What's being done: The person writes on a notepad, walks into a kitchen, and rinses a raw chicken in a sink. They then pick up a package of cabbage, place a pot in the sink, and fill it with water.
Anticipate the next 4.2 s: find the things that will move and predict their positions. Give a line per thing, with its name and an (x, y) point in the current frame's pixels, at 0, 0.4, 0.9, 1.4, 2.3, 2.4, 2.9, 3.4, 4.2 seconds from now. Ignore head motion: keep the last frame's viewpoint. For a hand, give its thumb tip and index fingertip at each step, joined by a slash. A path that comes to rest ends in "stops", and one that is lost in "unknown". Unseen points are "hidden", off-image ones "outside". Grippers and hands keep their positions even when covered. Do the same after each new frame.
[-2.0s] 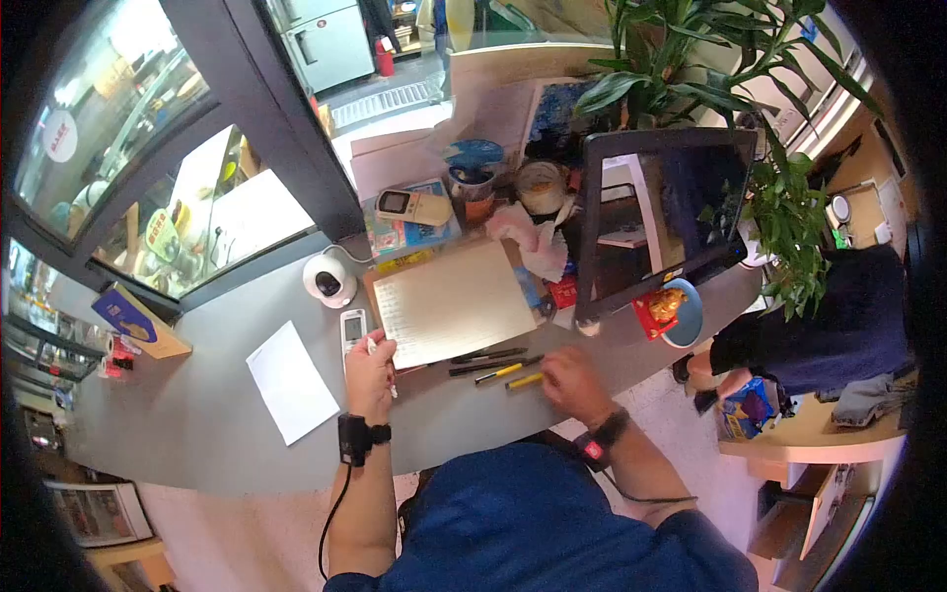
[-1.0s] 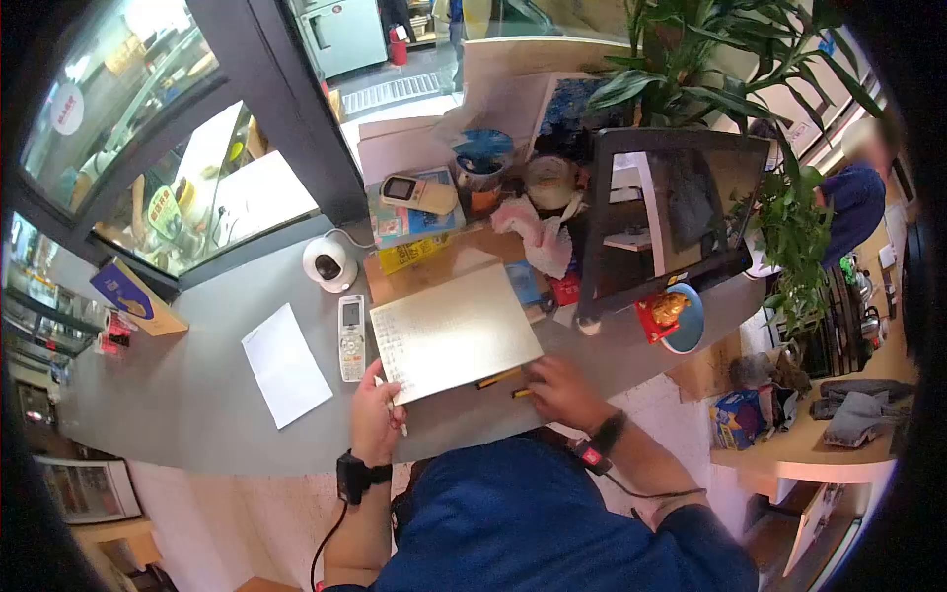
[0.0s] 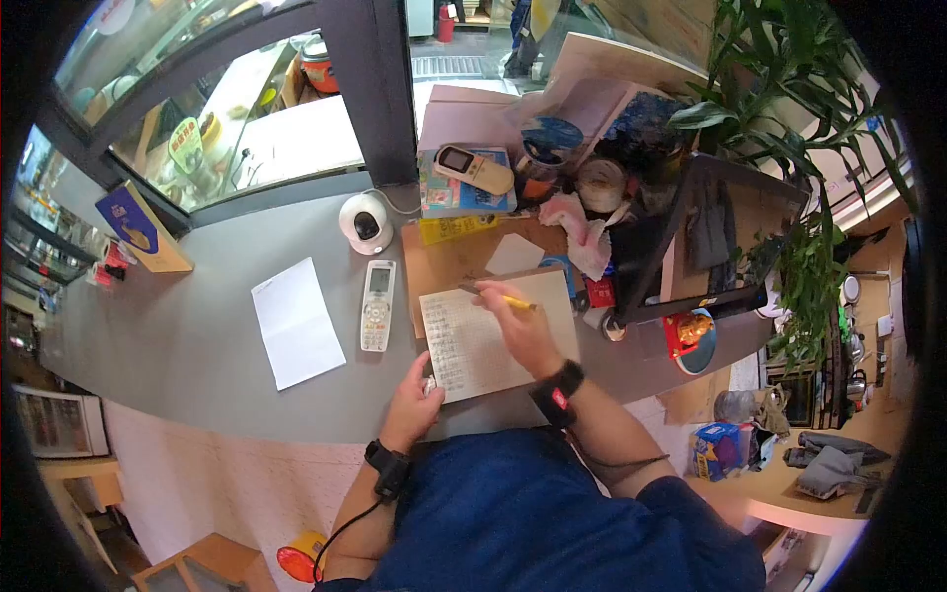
yellow and black pen: (503, 299) (481, 308) (484, 313) (489, 309) (483, 310) (484, 313) (480, 310) (487, 316) (496, 332)
right hand: (492, 295)/(479, 295) (470, 313)/(468, 302) (474, 317)/(474, 306) (476, 320)/(476, 310) (475, 315)/(475, 307) (476, 316)/(476, 308) (475, 321)/(474, 315) (478, 325)/(478, 320) (481, 342)/(482, 336)

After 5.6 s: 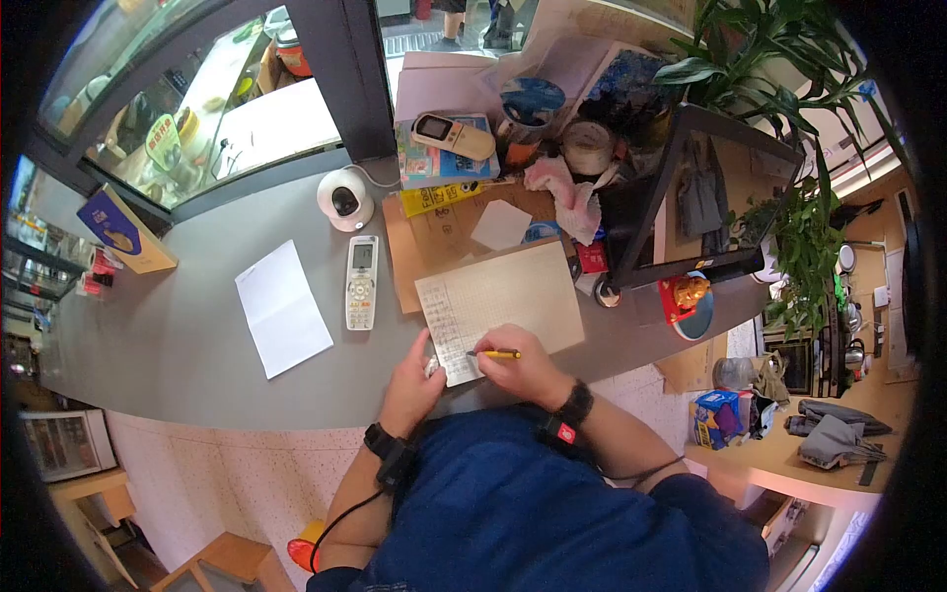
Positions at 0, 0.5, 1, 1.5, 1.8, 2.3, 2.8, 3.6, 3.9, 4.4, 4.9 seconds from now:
yellow and black pen: (496, 354) (499, 366) (503, 369) (502, 298) (496, 300) stops
small white rolled paper: (431, 366) (429, 367) (432, 367) (410, 341) (416, 325) (417, 316) stops
left hand: (440, 369)/(426, 330) (440, 369)/(427, 330) (440, 370)/(428, 329) (426, 339)/(409, 312) (434, 322)/(425, 304) (434, 311)/(433, 306) stops
right hand: (483, 356)/(485, 352) (485, 370)/(486, 365) (488, 375)/(488, 371) (481, 297)/(484, 286) (475, 297)/(477, 288) stops

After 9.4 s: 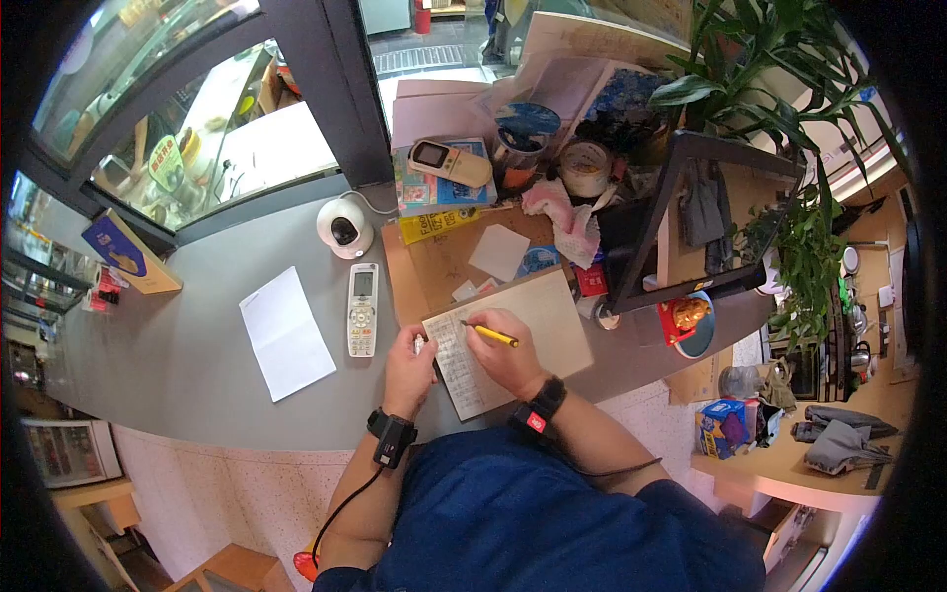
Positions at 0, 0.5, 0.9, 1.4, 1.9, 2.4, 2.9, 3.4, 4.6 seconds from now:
yellow and black pen: (491, 333) (493, 333) (494, 334) (497, 329) (499, 330) (500, 329) (499, 329) (500, 330) (508, 324)

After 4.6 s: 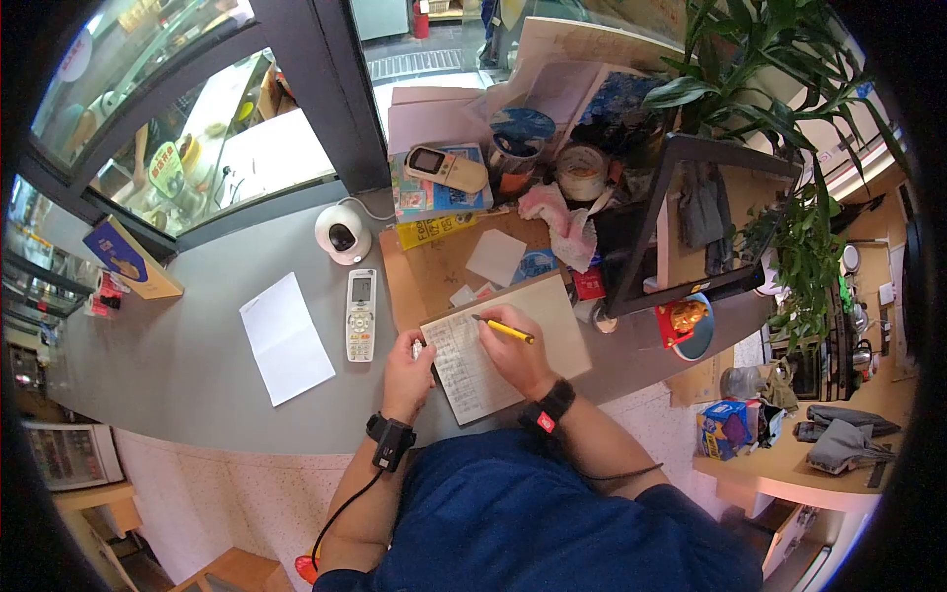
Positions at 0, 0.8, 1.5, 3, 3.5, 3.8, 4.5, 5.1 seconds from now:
cream notepad with handwriting: (505, 346) (506, 346) (506, 347) (505, 346) (505, 346) (502, 348) (484, 293) (484, 293)
yellow and black pen: (505, 329) (504, 325) (505, 326) (506, 328) (507, 327) (530, 323) (490, 286) (490, 286)
small white rolled paper: (417, 349) (418, 349) (417, 349) (418, 349) (417, 349) (413, 350) (377, 373) (429, 415)
left hand: (433, 346)/(432, 339) (434, 347)/(433, 339) (434, 347)/(433, 342) (434, 346)/(432, 340) (434, 347)/(432, 340) (431, 348)/(429, 341) (377, 345)/(378, 333) (281, 385)/(264, 369)
right hand: (485, 325)/(488, 319) (482, 324)/(485, 316) (486, 322)/(488, 315) (487, 326)/(490, 319) (488, 324)/(492, 320) (504, 324)/(507, 323) (504, 285)/(522, 299) (549, 404)/(548, 388)

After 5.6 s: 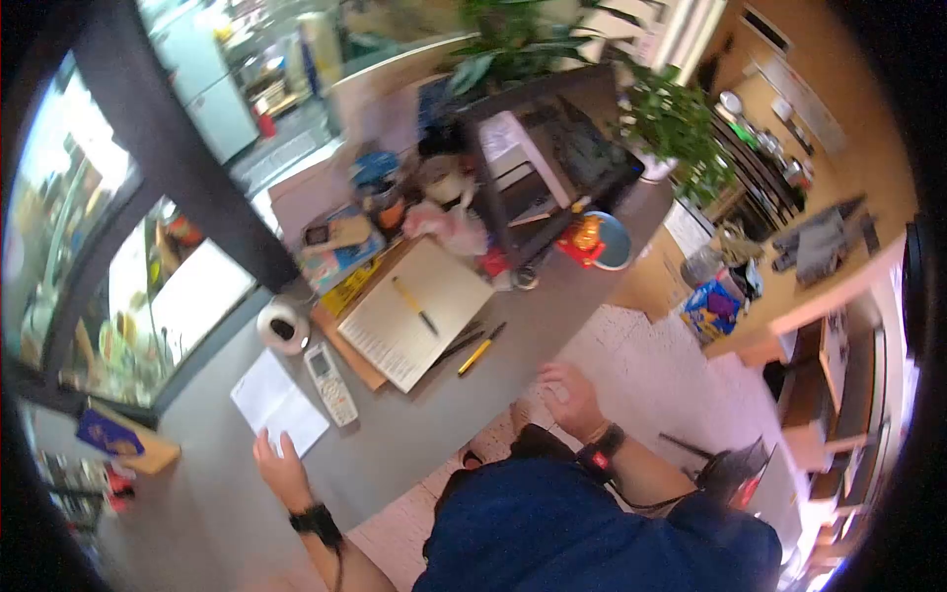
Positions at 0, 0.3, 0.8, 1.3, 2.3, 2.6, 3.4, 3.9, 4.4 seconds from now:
small white rolled paper: (474, 435) (504, 437) (681, 394) (760, 361) (764, 200) (745, 170) (694, 132) (632, 84) (568, 38)
left hand: (284, 438)/(262, 430) (496, 435)/(511, 428) (726, 398)/(737, 385) (764, 356)/(763, 352) (766, 200)/(763, 197) (750, 168)/(747, 165) (616, 112)/(617, 114) (617, 118)/(618, 120) (539, 85)/(540, 87)
right hand: (548, 389)/(545, 380) (573, 408)/(558, 409) (726, 394)/(712, 396) (755, 366)/(754, 364) (767, 200)/(761, 203) (745, 174)/(742, 175) (695, 131)/(694, 132) (633, 84)/(629, 84) (570, 37)/(567, 39)

